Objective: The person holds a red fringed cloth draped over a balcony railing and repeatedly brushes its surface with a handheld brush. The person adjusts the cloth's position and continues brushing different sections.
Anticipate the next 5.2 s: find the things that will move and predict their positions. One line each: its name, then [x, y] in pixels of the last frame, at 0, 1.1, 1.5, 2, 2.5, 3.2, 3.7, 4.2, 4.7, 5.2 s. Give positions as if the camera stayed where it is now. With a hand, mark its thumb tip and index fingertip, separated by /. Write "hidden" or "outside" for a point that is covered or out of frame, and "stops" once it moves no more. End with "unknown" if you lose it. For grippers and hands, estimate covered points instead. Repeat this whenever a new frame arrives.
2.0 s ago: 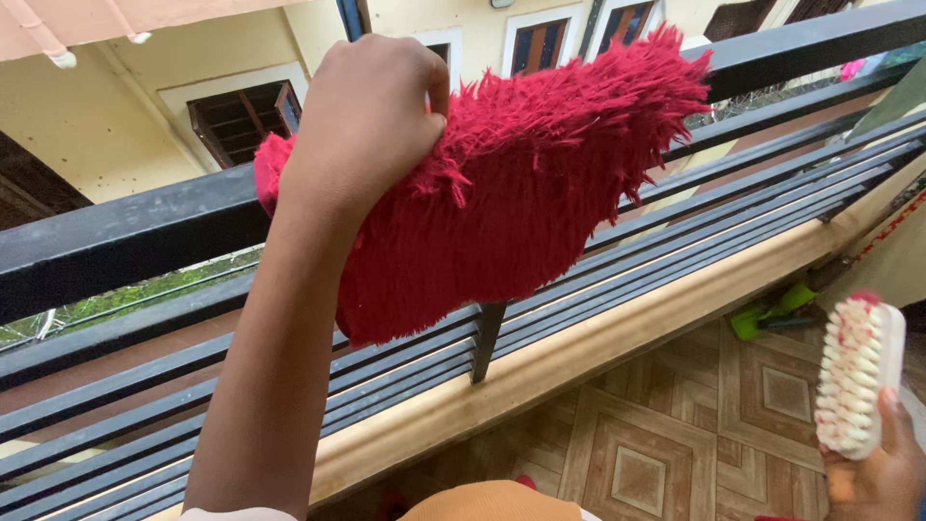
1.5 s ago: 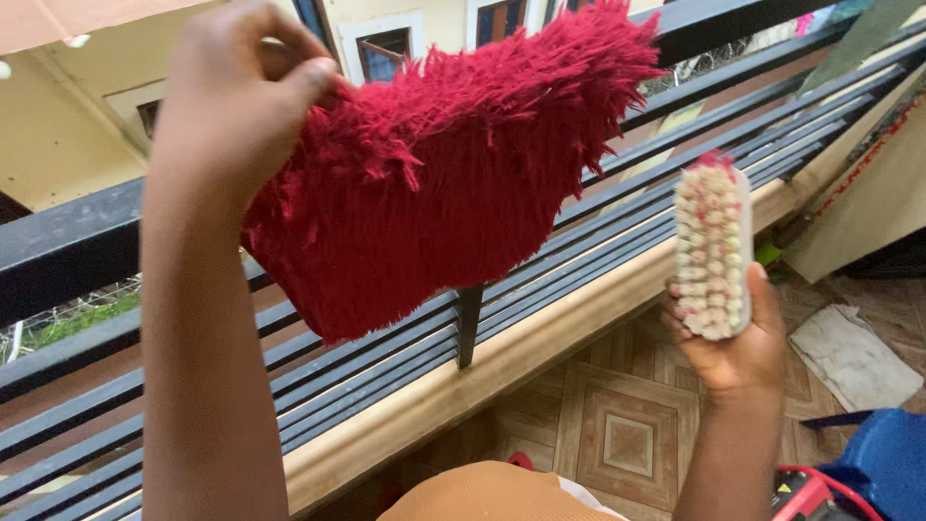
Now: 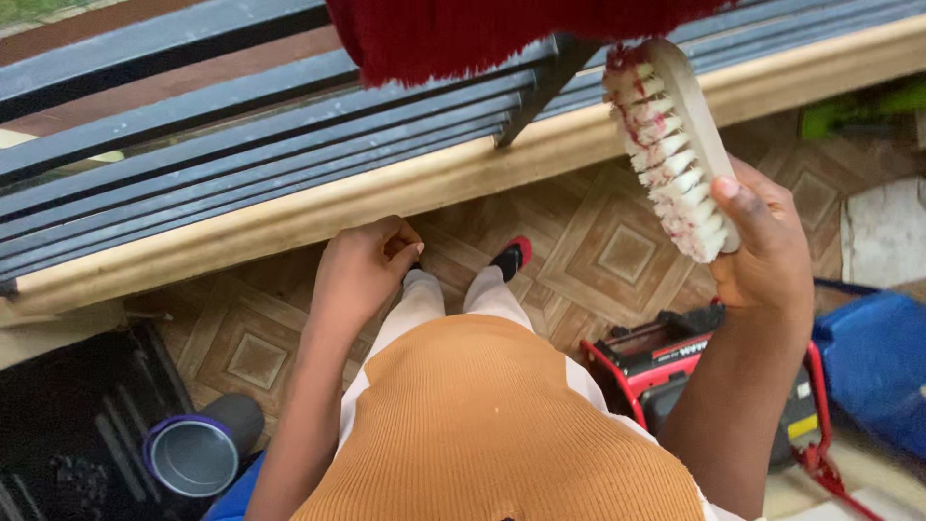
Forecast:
wooden scrub brush with white bristles: [671, 151] [773, 219] [813, 221] [887, 235] [882, 241] [881, 243] [861, 250] [862, 241] [868, 213] outside
red shaggy cloth: [477, 32] [477, 32] [477, 32] [477, 32] [477, 32] [477, 32] [477, 32] [477, 32] [477, 32] outside
left hand: [418, 247]/[412, 242] [485, 218]/[469, 221] [494, 219]/[479, 228] [490, 207]/[486, 208] [503, 212]/[505, 209] [508, 213]/[508, 209] [527, 214]/[520, 211] [531, 220]/[524, 218] [492, 77]/[486, 60] outside
right hand: [726, 185]/[687, 148] [815, 253]/[775, 221] [857, 256]/[812, 227] outside/[874, 241] [923, 282]/[870, 244] [922, 283]/[871, 242] [899, 287]/[852, 251] [900, 282]/[848, 250] [889, 255]/[847, 214] [674, 2]/outside

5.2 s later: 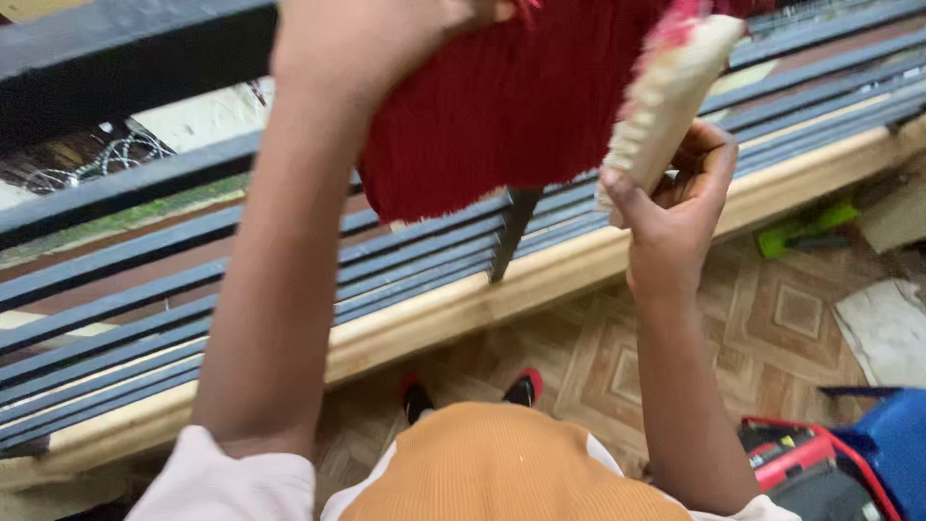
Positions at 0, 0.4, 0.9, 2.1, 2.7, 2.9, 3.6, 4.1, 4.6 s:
wooden scrub brush with white bristles: [666, 104] [446, 179] [425, 216] [490, 228] [608, 140] [571, 175] [593, 183] [660, 143] [563, 261]
red shaggy cloth: [499, 101] [536, 74] [527, 69] [527, 86] [506, 112] [514, 110] [516, 109] [511, 109] [517, 116]
left hand: outside [477, 31]/outside [490, 28]/outside [491, 38]/outside [663, 15]/outside [646, 15]/outside [650, 21]/outside [652, 18]/outside [644, 17]/outside
right hand: [601, 170]/[676, 129] [452, 206]/[474, 158] [437, 219]/[432, 209] [504, 237]/[509, 206] [554, 168]/[616, 131] [543, 184]/[599, 164] [573, 181]/[586, 168] [606, 173]/[654, 160] [557, 243]/[541, 255]

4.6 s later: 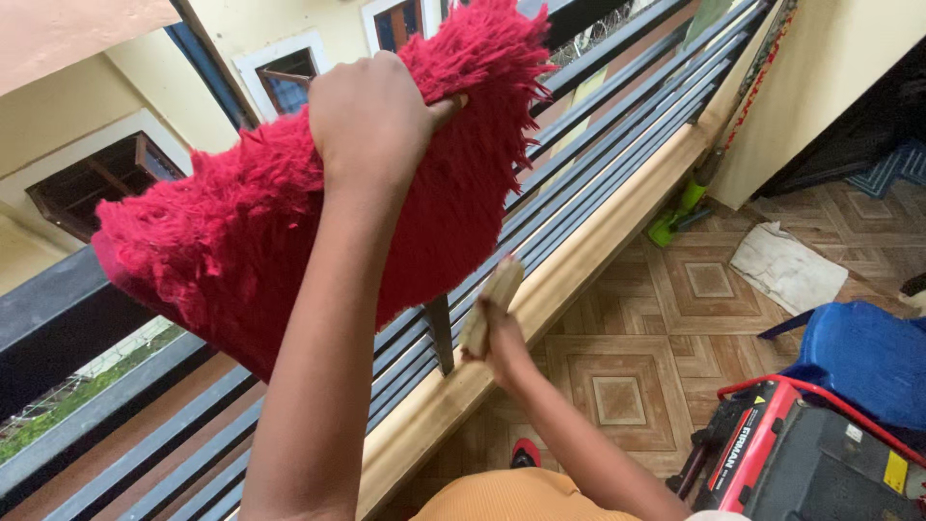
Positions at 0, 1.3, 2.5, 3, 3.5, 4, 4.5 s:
wooden scrub brush with white bristles: [492, 305] [473, 255] [533, 235] [495, 329] [489, 152] [477, 329] [425, 164]
red shaggy cloth: [398, 210] [318, 212] [344, 181] [339, 198] [355, 204] [347, 213] [339, 208]
left hand: [459, 112]/[386, 115] [456, 117]/[392, 114] [470, 100]/[407, 97] [474, 107]/[402, 105] [350, 144]/[266, 170] [348, 141]/[266, 183] [340, 126]/[261, 175]
right hand: [480, 293]/[472, 308] [456, 259]/[459, 258] [527, 239]/[513, 251] [496, 315]/[487, 326] [457, 200]/[477, 168] [468, 322]/[458, 347] [391, 223]/[420, 202]

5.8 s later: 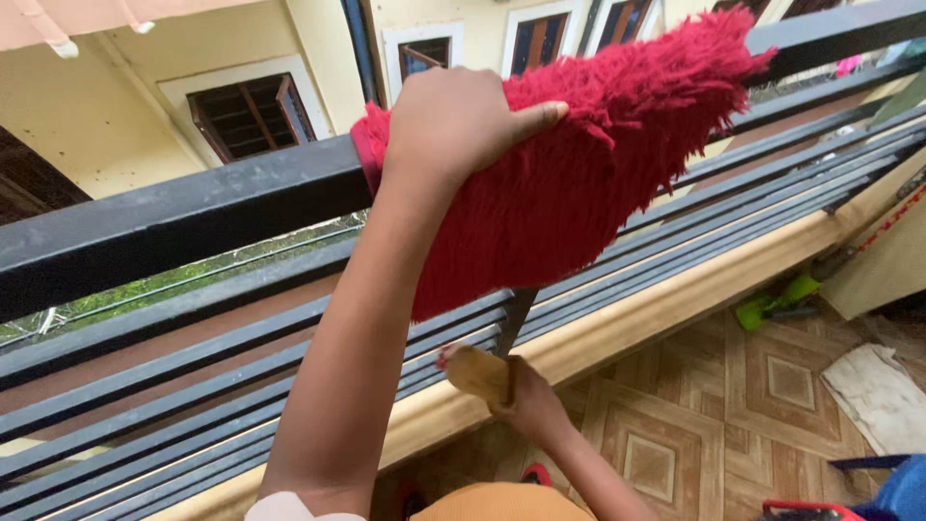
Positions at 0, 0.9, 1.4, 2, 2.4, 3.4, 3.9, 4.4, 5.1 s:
wooden scrub brush with white bristles: [479, 373] [469, 348] [460, 291] [507, 274] [434, 286] [469, 386] [605, 438] [591, 341] [557, 270]
red shaggy cloth: [543, 174] [552, 171] [560, 171] [568, 174] [564, 160] [556, 185] [542, 188] [575, 172] [616, 153]
left hand: [564, 116]/[477, 128] [576, 111]/[490, 128] [582, 103]/[498, 122] [536, 142]/[472, 92] [517, 151]/[442, 124] [514, 157]/[435, 137] [488, 166]/[418, 128] unknown
right hand: [494, 396]/[502, 355] [492, 368]/[501, 331] [476, 320]/[495, 290] [512, 314]/[536, 274] [457, 304]/[474, 279] [493, 410]/[500, 380] [595, 450]/[589, 450] [587, 379]/[604, 319] [575, 275]/[551, 257]

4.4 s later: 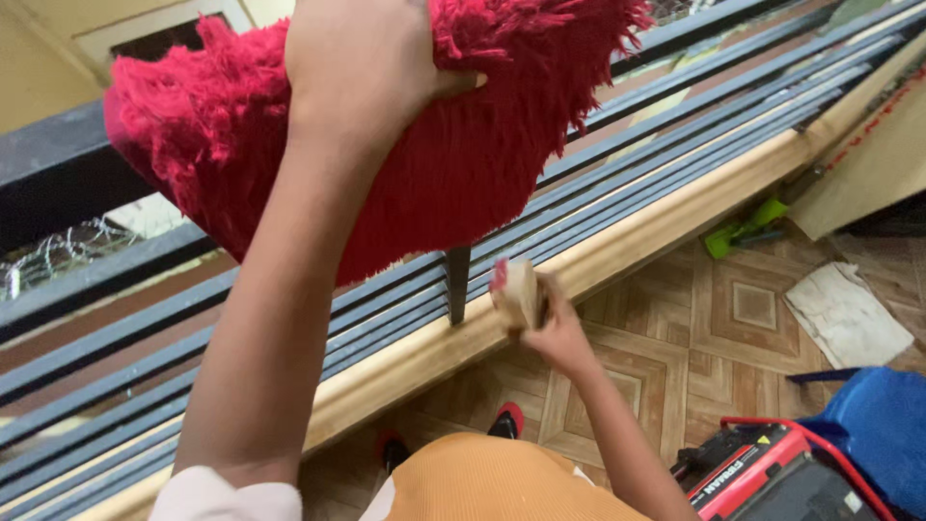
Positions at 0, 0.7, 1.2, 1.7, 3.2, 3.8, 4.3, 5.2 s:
wooden scrub brush with white bristles: [517, 295] [482, 221] [481, 255] [488, 275] [564, 171] [610, 166] [453, 286] [503, 254]
red shaggy cloth: [446, 111] [500, 83] [497, 71] [487, 81] [473, 99] [429, 116] [407, 105] [374, 125]
right hand: [512, 336]/[531, 272] [503, 225]/[472, 208] [507, 268]/[481, 242] [514, 273]/[479, 259] [530, 191]/[594, 158] [568, 192]/[649, 156] [451, 313]/[467, 261] [467, 257]/[542, 223]

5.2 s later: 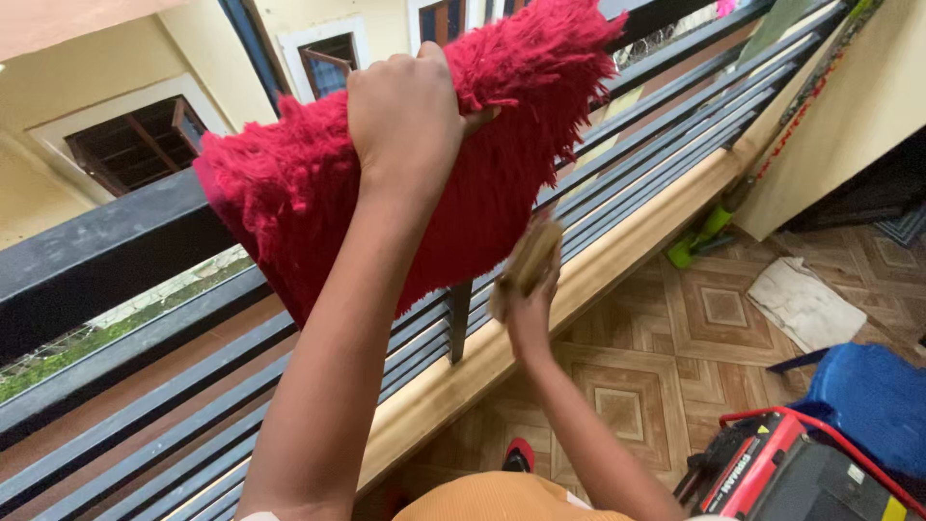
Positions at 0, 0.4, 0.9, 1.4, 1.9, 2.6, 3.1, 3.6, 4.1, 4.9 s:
wooden scrub brush with white bristles: [527, 266] [511, 236] [579, 183] [540, 333] [510, 198] [580, 181] [540, 410] [535, 266] [418, 243] [386, 256]
red shaggy cloth: [420, 166] [419, 169] [433, 166] [439, 158] [432, 157] [439, 165] [430, 172] [444, 169] [458, 146] [459, 140]
left hand: [487, 113]/[423, 79] [494, 115]/[420, 78] [497, 117]/[415, 85] [483, 103]/[423, 77] [458, 108]/[422, 85] [493, 117]/[422, 89] [488, 120]/[429, 85] [408, 107]/[325, 81] [394, 125]/[315, 135] [406, 117]/[328, 146]
right hand: [496, 274]/[555, 234] [488, 249]/[528, 207] [540, 201]/[621, 170] [521, 307]/[551, 298] [483, 221]/[539, 173] [556, 204]/[609, 174] [527, 367]/[539, 370] [523, 300]/[550, 257] [435, 263]/[434, 230] [404, 274]/[397, 238]

